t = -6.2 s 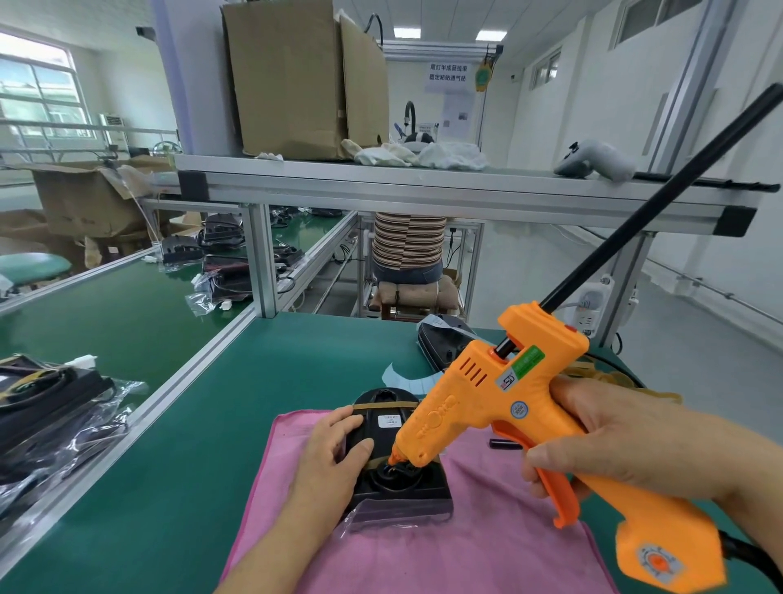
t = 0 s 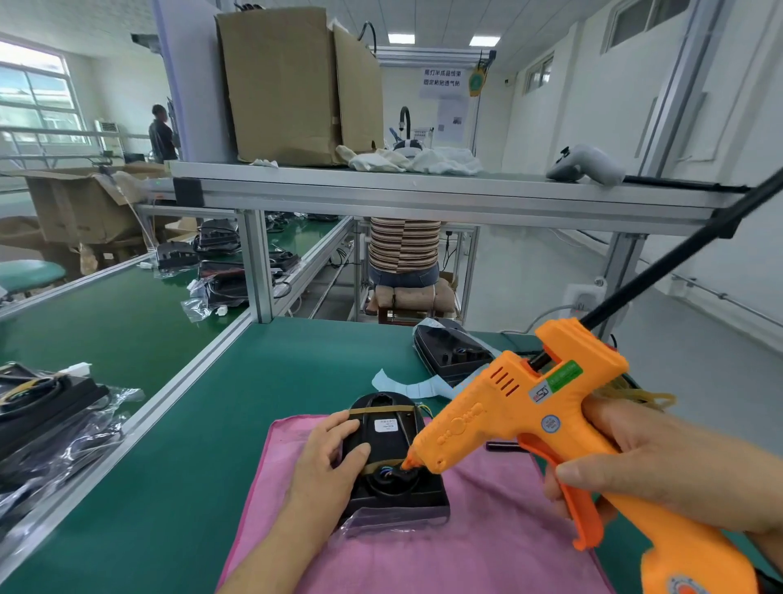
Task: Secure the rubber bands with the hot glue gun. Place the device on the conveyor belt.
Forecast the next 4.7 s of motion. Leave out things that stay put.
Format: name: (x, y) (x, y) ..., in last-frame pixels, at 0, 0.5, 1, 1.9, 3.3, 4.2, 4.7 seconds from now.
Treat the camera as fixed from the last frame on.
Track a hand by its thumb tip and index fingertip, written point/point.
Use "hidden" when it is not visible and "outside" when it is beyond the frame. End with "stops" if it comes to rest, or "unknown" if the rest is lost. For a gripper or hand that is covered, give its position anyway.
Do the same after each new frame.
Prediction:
orange hot glue gun: hidden hidden (595, 478) (566, 479) stops
black device with two rubber bands: (393, 463) (392, 462) (393, 460) (360, 435) outside outside hidden
left hand: (364, 446)/(363, 421) (365, 446)/(362, 421) (364, 447)/(363, 422) (348, 419)/(357, 415) outside (217, 318)/(188, 294) (419, 307)/(405, 300)

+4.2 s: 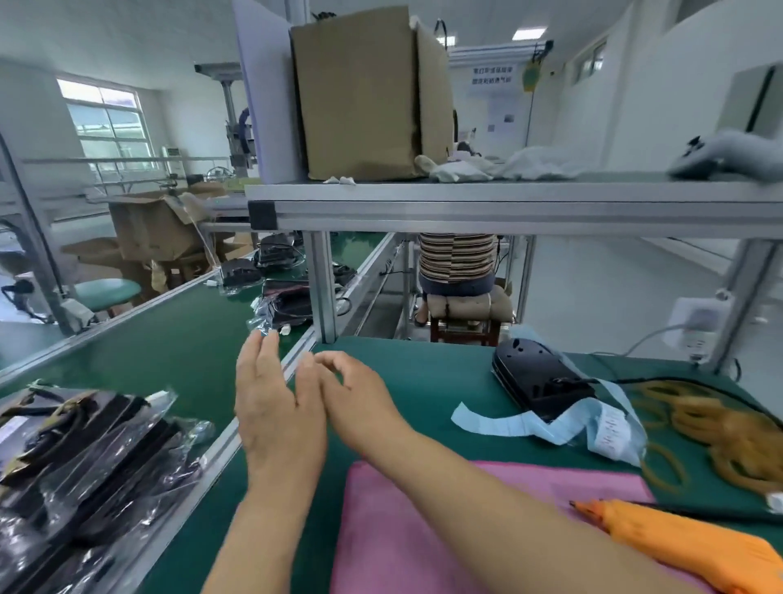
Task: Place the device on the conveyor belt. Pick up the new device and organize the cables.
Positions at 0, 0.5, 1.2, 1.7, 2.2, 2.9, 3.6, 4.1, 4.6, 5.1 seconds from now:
black device with loose cable: (541, 378) (541, 378) (534, 383) (490, 324) (427, 373) (510, 533) (508, 578) (493, 561) outside outside
light blue label strip: (577, 420) (577, 420) (577, 420) (577, 420) (577, 420) (577, 420) (577, 420) (572, 419) (609, 428) (598, 442)
left hand: (299, 356)/(267, 328) (512, 334)/(490, 323) (526, 363)/(514, 378) (499, 325)/(480, 326) (426, 356)/(420, 369) (497, 505)/(506, 528) (502, 513)/(468, 502) (623, 561)/(598, 531) (550, 470)/(554, 497) (534, 446)/(549, 443)
right hand: (310, 362)/(305, 360) (555, 350)/(553, 365) (584, 385)/(577, 385) (545, 335)/(528, 317) (529, 394)/(531, 412) (564, 501)/(558, 514) (598, 485)/(624, 522) (612, 426)/(606, 432) (673, 446)/(677, 444) (607, 434)/(597, 425)

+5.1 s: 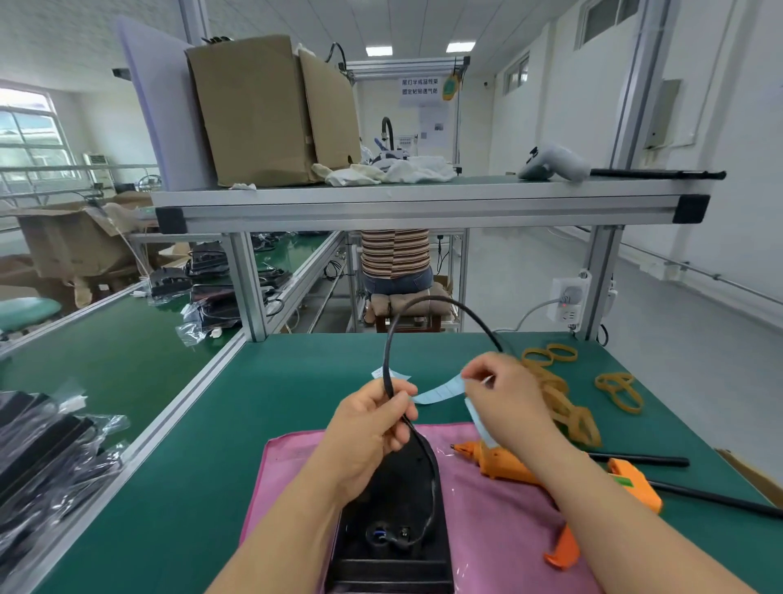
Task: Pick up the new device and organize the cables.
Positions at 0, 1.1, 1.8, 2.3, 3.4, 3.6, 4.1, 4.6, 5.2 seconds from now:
black device with loose cable: (391, 514) (385, 506) (390, 512) (392, 524) (400, 521) (400, 520) (400, 516) (401, 511) (407, 488)
light blue label strip: (455, 388) (462, 377) (462, 377) (462, 377) (462, 377) (462, 377) (462, 377) (462, 377) (479, 372)
left hand: (406, 397)/(415, 392) (406, 414)/(392, 418) (237, 418)/(245, 422) (368, 500)/(354, 536) (420, 552)/(428, 510) (430, 560)/(464, 504) (429, 555)/(431, 512) (429, 554)/(431, 495) (394, 441)/(399, 447)
right hand: (469, 384)/(459, 376) (392, 492)/(400, 425) (390, 477)/(399, 427) (388, 477)/(399, 430) (435, 503)/(439, 501) (439, 509)/(443, 504) (426, 510)/(419, 491) (424, 475)/(428, 473) (504, 380)/(497, 386)

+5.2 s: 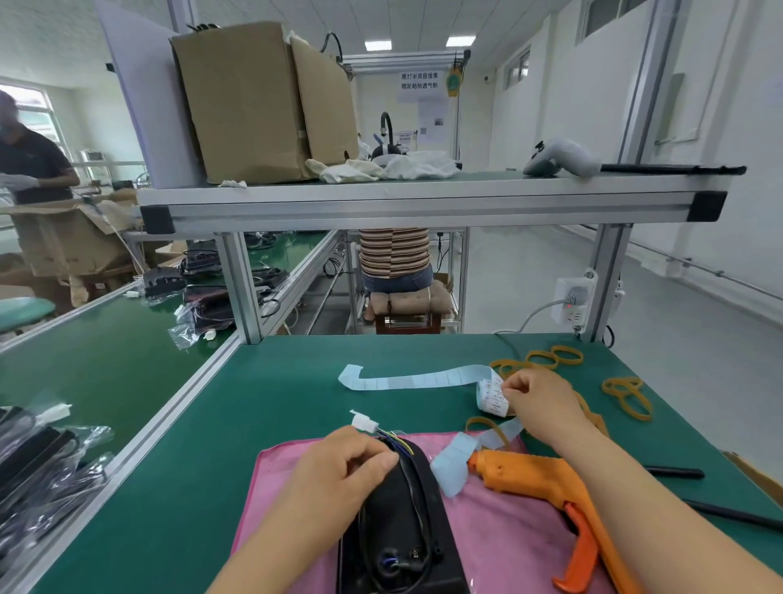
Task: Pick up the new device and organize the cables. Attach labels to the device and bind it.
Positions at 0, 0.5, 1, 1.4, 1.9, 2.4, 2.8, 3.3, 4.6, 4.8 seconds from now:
light blue label strip: (483, 383) (490, 377) (481, 369) (489, 367) (480, 401) (474, 388) (478, 395) stops
small white label: hidden hidden hidden hidden hidden hidden (469, 404) (461, 403) (393, 490) (394, 492)
left hand: (392, 457)/(397, 464) (406, 376)/(417, 382) (361, 381)/(361, 381) (405, 364)/(422, 355) (450, 378)/(459, 384) (460, 392)/(462, 383) (468, 397)/(466, 387) (462, 401)/(461, 403) (388, 476)/(381, 443) (392, 472)/(383, 439)
right hand: (508, 388)/(500, 394) (509, 382)/(501, 385) (445, 398)/(434, 392) (449, 378)/(438, 398) (466, 382)/(449, 373) (472, 378)/(457, 380) (477, 390)/(469, 392) (479, 402)/(476, 392) (394, 471)/(396, 442) (391, 478)/(397, 440)

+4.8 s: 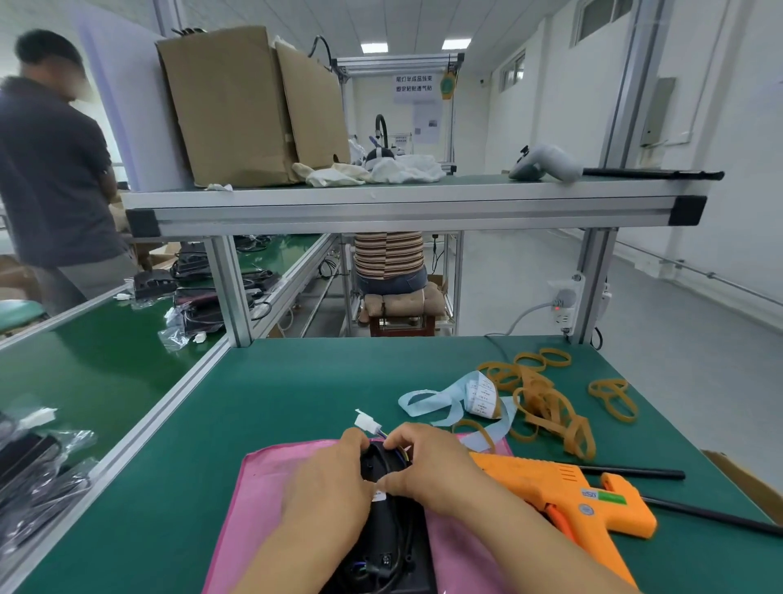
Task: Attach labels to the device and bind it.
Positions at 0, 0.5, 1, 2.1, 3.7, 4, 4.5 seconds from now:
black device with loose cable: (382, 524) (377, 522) (382, 515) (369, 515) (391, 483) (377, 489) (378, 509)
light blue label strip: (462, 399) (462, 399) (462, 399) (462, 399) (480, 430) (460, 418) (488, 398)
small white label: (378, 495) (378, 494) (373, 493) (373, 493) (384, 469) stops
tan rubber band: (472, 434) (472, 434) (470, 430) (302, 457) (360, 420) (360, 422) (361, 440)
left hand: (376, 475)/(367, 442) (387, 486)/(359, 459) (375, 475)/(365, 469) (297, 463)/(317, 441) (382, 448)/(394, 382) (380, 449)/(400, 384) (370, 446)/(392, 396)
right hand: (374, 481)/(382, 443) (387, 465)/(387, 448) (488, 431)/(495, 428) (371, 465)/(404, 455) (400, 401)/(398, 389) (415, 361)/(422, 354) (329, 385)/(362, 371)

